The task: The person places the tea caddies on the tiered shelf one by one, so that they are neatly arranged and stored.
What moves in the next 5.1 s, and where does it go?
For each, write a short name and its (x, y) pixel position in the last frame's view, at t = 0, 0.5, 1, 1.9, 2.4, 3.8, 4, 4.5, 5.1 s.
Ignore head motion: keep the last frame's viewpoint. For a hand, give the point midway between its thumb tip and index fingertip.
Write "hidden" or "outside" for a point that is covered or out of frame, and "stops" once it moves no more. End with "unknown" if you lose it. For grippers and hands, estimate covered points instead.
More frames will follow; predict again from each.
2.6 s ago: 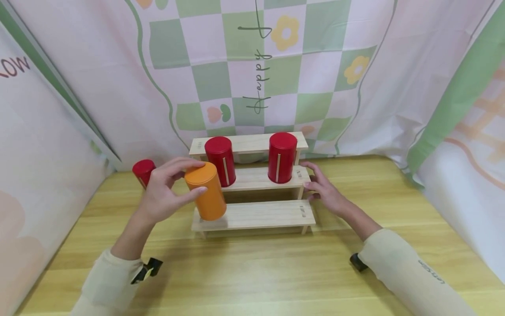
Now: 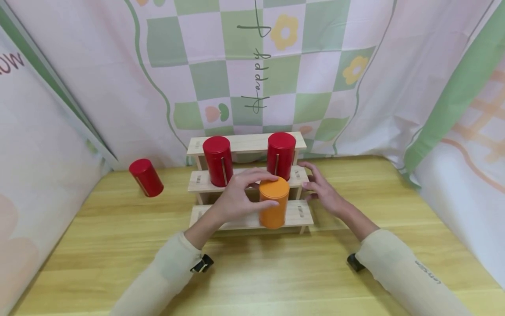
left hand: (289, 190) (295, 191) (297, 191) (296, 191) (279, 189) (209, 179) (200, 177) (178, 171) (157, 167)

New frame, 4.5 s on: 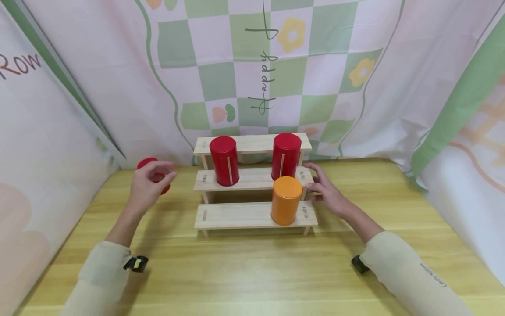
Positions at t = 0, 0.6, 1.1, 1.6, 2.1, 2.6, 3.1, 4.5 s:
red tea caddy: (154, 175) (154, 175) (154, 176) (155, 177) (155, 176) (156, 177) (163, 179) (173, 170)
left hand: (185, 170) (164, 166) (160, 162) (163, 164) (163, 163) (165, 163) (172, 164) (178, 152)

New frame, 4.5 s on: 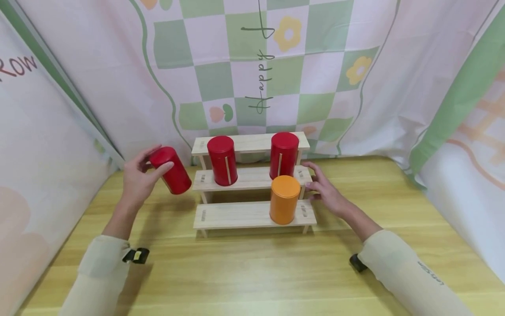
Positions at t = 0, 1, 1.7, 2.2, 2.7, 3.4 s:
red tea caddy: (170, 170) (167, 163) (180, 171) (202, 187) (218, 200) (221, 202)
left hand: (176, 153) (168, 143) (185, 153) (206, 173) (225, 188) (232, 192)

